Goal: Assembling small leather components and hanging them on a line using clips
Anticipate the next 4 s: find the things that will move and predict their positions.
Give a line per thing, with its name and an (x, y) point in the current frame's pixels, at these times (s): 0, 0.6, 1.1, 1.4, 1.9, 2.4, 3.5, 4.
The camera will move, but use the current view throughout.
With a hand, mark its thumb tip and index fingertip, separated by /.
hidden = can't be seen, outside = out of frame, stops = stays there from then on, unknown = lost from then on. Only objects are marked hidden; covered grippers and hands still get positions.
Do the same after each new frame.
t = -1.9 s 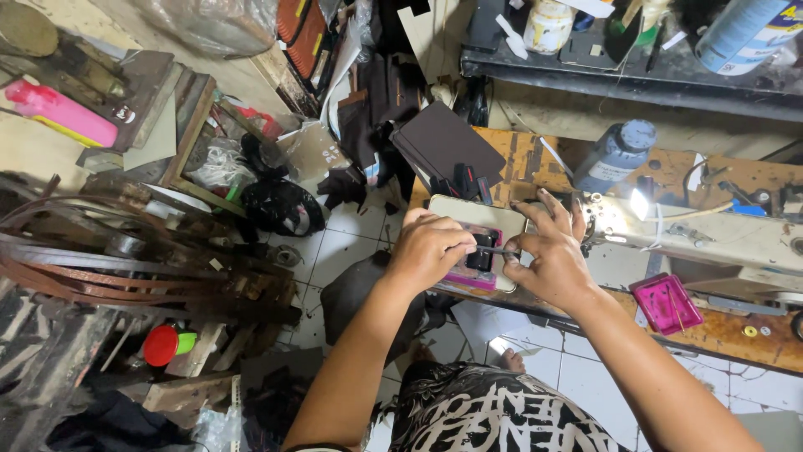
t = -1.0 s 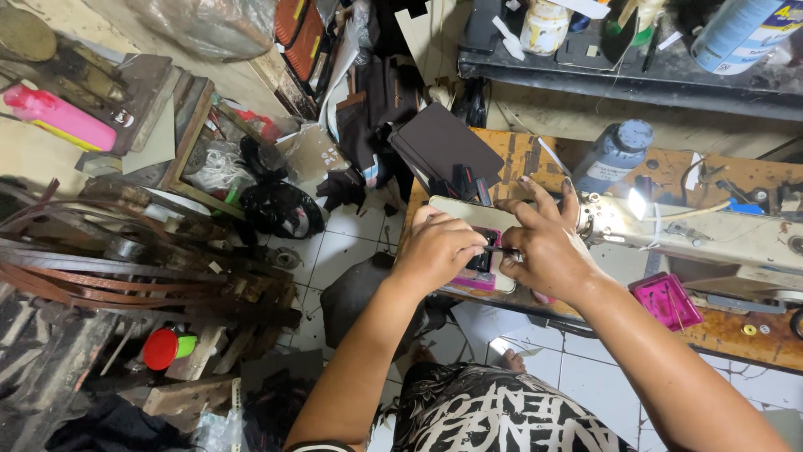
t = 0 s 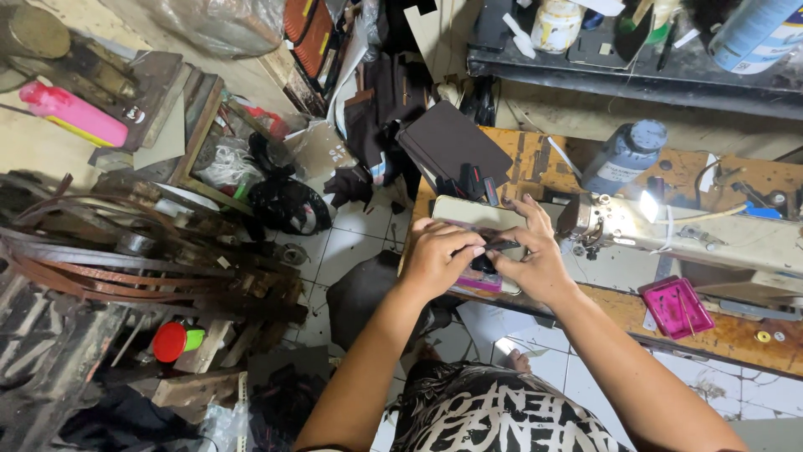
black leather tab with red lettering: (498, 244) (493, 239) (495, 244) (487, 243) (480, 248) (497, 252) (499, 254) (525, 248)
left hand: (481, 247)/(483, 244) (473, 253)/(479, 226) (495, 256)/(492, 241) (485, 253)/(484, 241) (468, 254)/(467, 244) (482, 257)/(480, 248) (498, 259)/(498, 252) (516, 256)/(509, 247)
right hand: (491, 256)/(494, 245) (498, 258)/(500, 248) (498, 259)/(507, 249) (497, 259)/(503, 250) (493, 259)/(499, 251) (509, 264)/(514, 255) (519, 266)/(521, 254) (551, 261)/(552, 249)

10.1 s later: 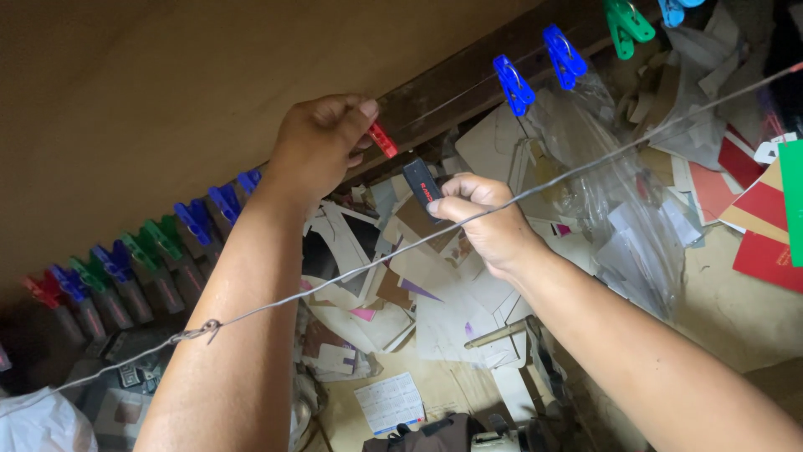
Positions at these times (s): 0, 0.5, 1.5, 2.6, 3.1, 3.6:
black leather tab with red lettering: (424, 186) (407, 179) (391, 178) (328, 202) (324, 202) (323, 207)
red plastic clothespin: (381, 138) (381, 144) (362, 143) (298, 165) (293, 166) (289, 164)
left hand: (375, 103)/(376, 108) (378, 111)/(381, 112) (350, 91)/(335, 139) (219, 128)/(224, 172) (212, 164)/(237, 171) (176, 200)/(207, 200)
right hand: (431, 212)/(436, 211) (415, 199)/(417, 198) (397, 197)/(403, 203) (335, 222)/(344, 224) (333, 219)/(339, 224) (332, 210)/(331, 217)

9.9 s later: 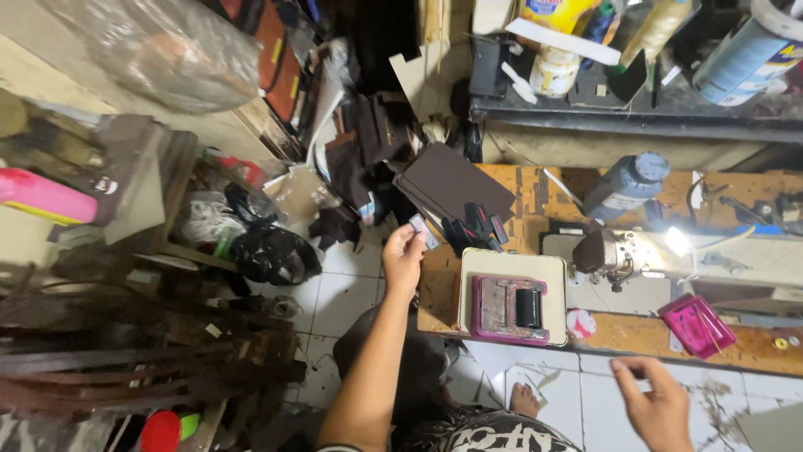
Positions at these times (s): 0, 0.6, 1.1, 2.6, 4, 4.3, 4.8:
black leather tab with red lettering: (424, 232) (550, 284) (561, 299) (549, 307) (533, 302) (544, 304) (547, 301)
left hand: (421, 235)/(417, 226) (555, 299)/(552, 259) (529, 270)/(539, 258) (559, 304)/(561, 299) (515, 308)/(516, 304) (526, 306)/(526, 304) (524, 304)/(522, 300)
right hand: (618, 367)/(618, 366) (560, 314)/(559, 302) (568, 322)/(568, 307) (545, 309)/(551, 304) (549, 312)/(553, 305) (560, 313)/(566, 304) (565, 309)/(567, 301)

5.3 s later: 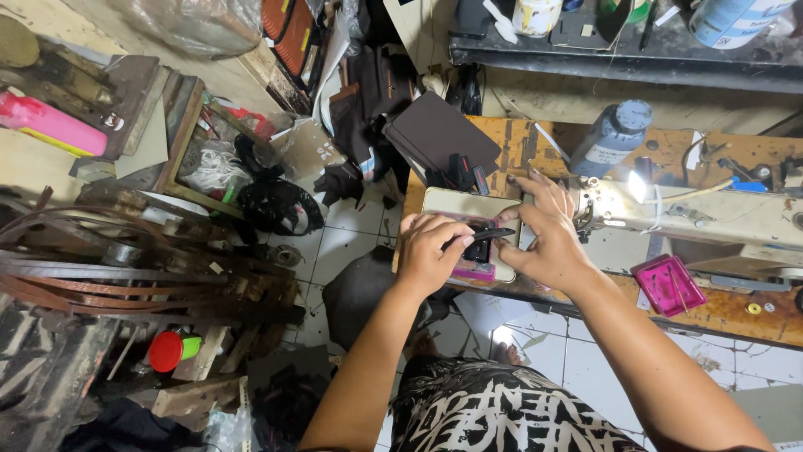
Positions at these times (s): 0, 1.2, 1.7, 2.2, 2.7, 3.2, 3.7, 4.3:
black leather tab with red lettering: (489, 234) (480, 228) (484, 229) (474, 233) (486, 240) (498, 238) (498, 238) (524, 236)
left hand: (471, 236)/(469, 232) (464, 246)/(464, 222) (487, 242)/(484, 228) (466, 241)/(464, 230) (472, 244)/(470, 235) (486, 246)/(484, 238) (491, 245)/(489, 238) (511, 246)/(505, 236)
right hand: (501, 244)/(502, 223) (497, 247)/(497, 232) (494, 246)/(497, 232) (488, 247)/(492, 236) (499, 250)/(504, 238) (512, 252)/(516, 240) (509, 249)/(511, 235) (546, 246)/(547, 236)

